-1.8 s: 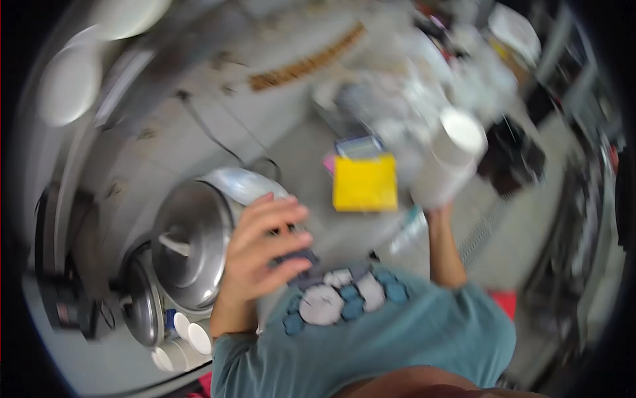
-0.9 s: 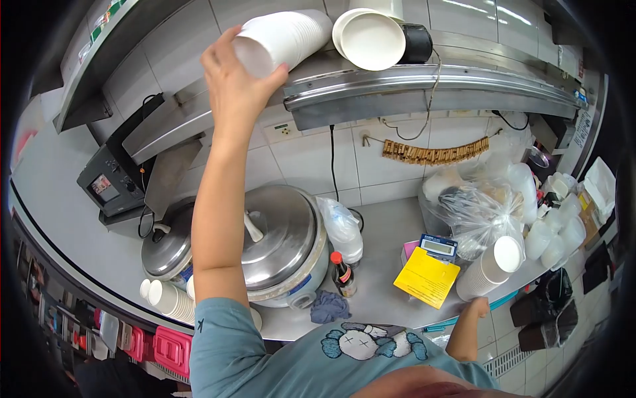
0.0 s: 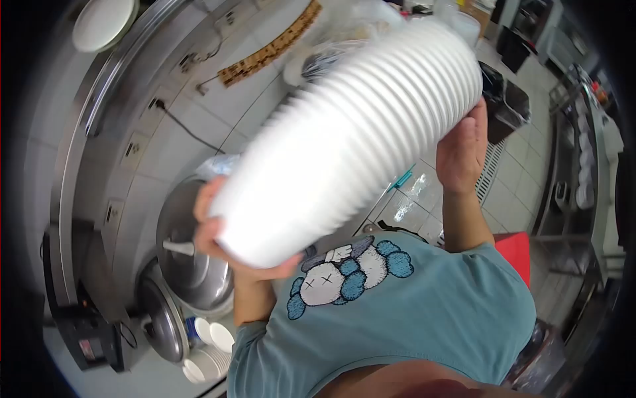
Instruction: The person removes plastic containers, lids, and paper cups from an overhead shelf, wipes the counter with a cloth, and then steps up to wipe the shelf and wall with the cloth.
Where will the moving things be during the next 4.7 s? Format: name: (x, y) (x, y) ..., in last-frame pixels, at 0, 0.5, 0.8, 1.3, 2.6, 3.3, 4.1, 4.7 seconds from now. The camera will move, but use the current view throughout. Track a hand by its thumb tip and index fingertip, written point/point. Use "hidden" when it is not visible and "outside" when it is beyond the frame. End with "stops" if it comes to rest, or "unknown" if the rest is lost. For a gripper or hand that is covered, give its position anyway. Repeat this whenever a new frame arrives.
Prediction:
stack of white bowls: (348, 139) (454, 135) (432, 90) (430, 85) stops
tall stack of cream paper cups: (103, 24) (103, 24) (103, 24) (103, 24) (58, 129) (349, 9) (460, 34) (451, 46)
short stack of paper cups: outside outside outside outside hidden hidden (470, 68) (475, 70)
left hand: (299, 248)/(214, 215) (450, 143)/(480, 114) (445, 78)/(456, 56) outside (69, 166)/(58, 209) (358, 37)/(297, 11) (465, 19)/(458, 1) (458, 31)/(453, 10)
right hand: (475, 122)/(466, 84) (468, 140)/(455, 132) (445, 103)/(436, 110) (456, 110)/(454, 113) unknown

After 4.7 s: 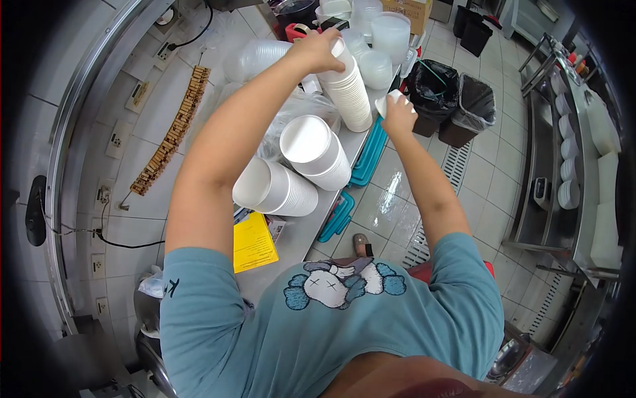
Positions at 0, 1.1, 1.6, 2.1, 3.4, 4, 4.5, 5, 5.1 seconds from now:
tall stack of cream paper cups: (346, 88) (334, 78) stops
short stack of paper cups: (393, 103) (165, 383) outside stops
small black corded speaker: (37, 210) hidden hidden hidden hidden (198, 219) (212, 201) (202, 208) (190, 229)
left hand: (342, 69)/(337, 34) (186, 394)/(176, 391) outside outside (187, 368)/(183, 364) (191, 372)/(183, 368) (204, 380)/(199, 378) (188, 369)/(182, 367) (183, 366)/(177, 364)
right hand: (388, 120)/(389, 101) (191, 320)/(172, 293) (176, 327)/(168, 320) (209, 322)/(208, 319) unknown

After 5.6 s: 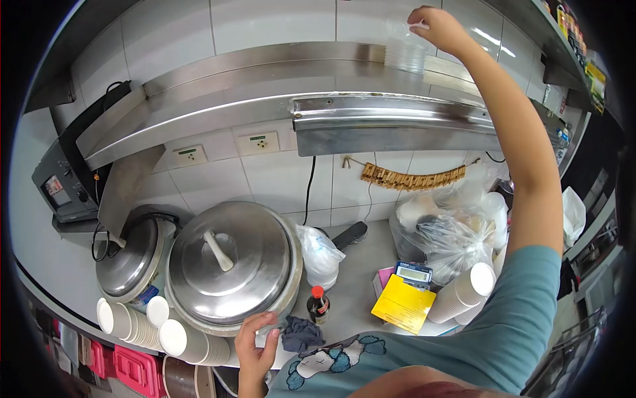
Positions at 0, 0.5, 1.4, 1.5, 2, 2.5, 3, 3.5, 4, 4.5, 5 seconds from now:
stack of clear plastic lids: (405, 50) (405, 50) (401, 53) (402, 54) (438, 73) (456, 69) (378, 291) (349, 313) stops
blue-grey cloth: (302, 335) (302, 335) (302, 335) (302, 335) (302, 335) (302, 335) (302, 335) (305, 329) (302, 339) (388, 329) (389, 356)
left hand: (277, 329)/(271, 318) (254, 313)/(246, 300) (261, 309)/(258, 303) (264, 311)/(262, 304) (280, 324)/(280, 316) (284, 358)/(284, 351) (303, 359)/(304, 351) (308, 349)/(305, 337) (299, 336)/(293, 328) (401, 321)/(407, 316) (416, 363)/(421, 357)
right hand: (415, 32)/(416, 17) (398, 27)/(393, 15) (391, 64)/(396, 37) (396, 63)/(396, 37) (451, 100)/(440, 32) (478, 106)/(488, 40) (387, 305)/(396, 274) (348, 345)/(342, 323) (387, 355)/(385, 346) (417, 364)/(418, 358) outside

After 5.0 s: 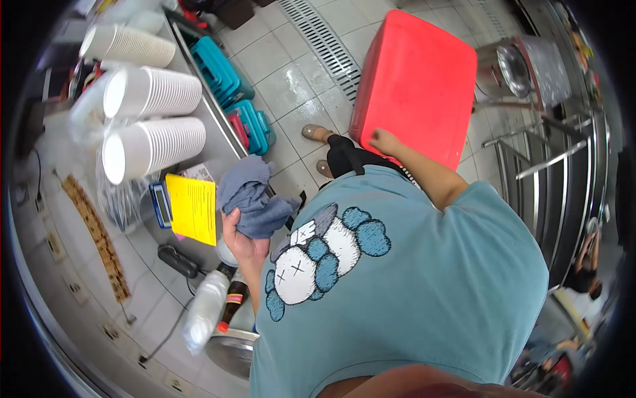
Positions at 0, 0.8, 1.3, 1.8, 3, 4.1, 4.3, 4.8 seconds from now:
blue-grey cloth: (254, 197) (276, 65) outside outside (453, 37) (417, 29) (390, 26) (377, 50)
large red cooler box: (417, 90) (428, 66) (430, 64) (429, 83) (414, 94) (392, 113) (377, 121) (361, 144)
left hand: (235, 211)/(232, 188) (269, 46)/(263, 35) outside outside (473, 50)/(471, 53) (430, 46)/(428, 52) (398, 37)/(398, 47) (368, 46)/(367, 56)
right hand: (368, 144)/(374, 139) (393, 91)/(397, 92) (411, 71)/(411, 76) (387, 74)/(386, 80) (387, 18)/(384, 14) (333, 67)/(345, 63) (290, 85)/(305, 85) (330, 35)/(316, 42)

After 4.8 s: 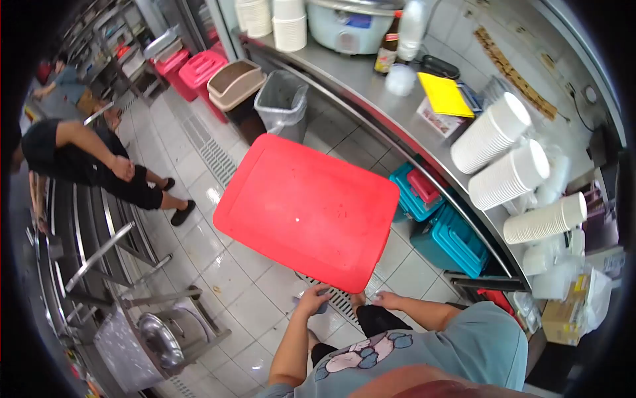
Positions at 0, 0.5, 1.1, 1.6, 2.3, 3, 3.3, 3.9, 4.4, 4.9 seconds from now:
blue-grey cloth: (316, 302) (278, 303) (197, 293) (236, 142) (179, 46) outside hidden outside outside (545, 11)
left hand: (331, 296)/(328, 286) (259, 298)/(254, 296) (186, 282)/(185, 269) (220, 137)/(224, 130) (163, 35)/(172, 43) outside unknown
right hand: (369, 300)/(377, 291) (442, 228)/(444, 216) (436, 182)/(444, 161) (416, 149)/(413, 127) (415, 145)/(410, 131) outside unknown

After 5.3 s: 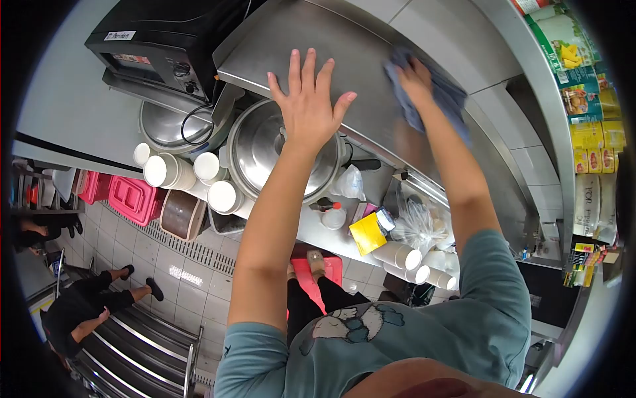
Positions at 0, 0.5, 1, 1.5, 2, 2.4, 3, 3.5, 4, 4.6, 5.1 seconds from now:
blue-grey cloth: (429, 95) (319, 20) (288, 60) (284, 72) (399, 151) (403, 266) (218, 90) (294, 6) (229, 79) outside (426, 29)
left hand: (354, 94)/(331, 64) (339, 90)/(323, 80) (361, 258)/(360, 253) (370, 267)/(369, 265) (357, 283)/(355, 279) (376, 264)/(386, 267) (267, 98)/(242, 83) (313, 9)/(301, 7) (222, 85)/(220, 81) outside (442, 76)/(448, 65)
right hand: (395, 70)/(403, 62) (277, 9)/outside (237, 70)/(243, 47) (249, 98)/(231, 98) (418, 180)/(405, 173) (401, 270)/(393, 258) (557, 178)/(593, 132) (549, 172)/(575, 116) stops

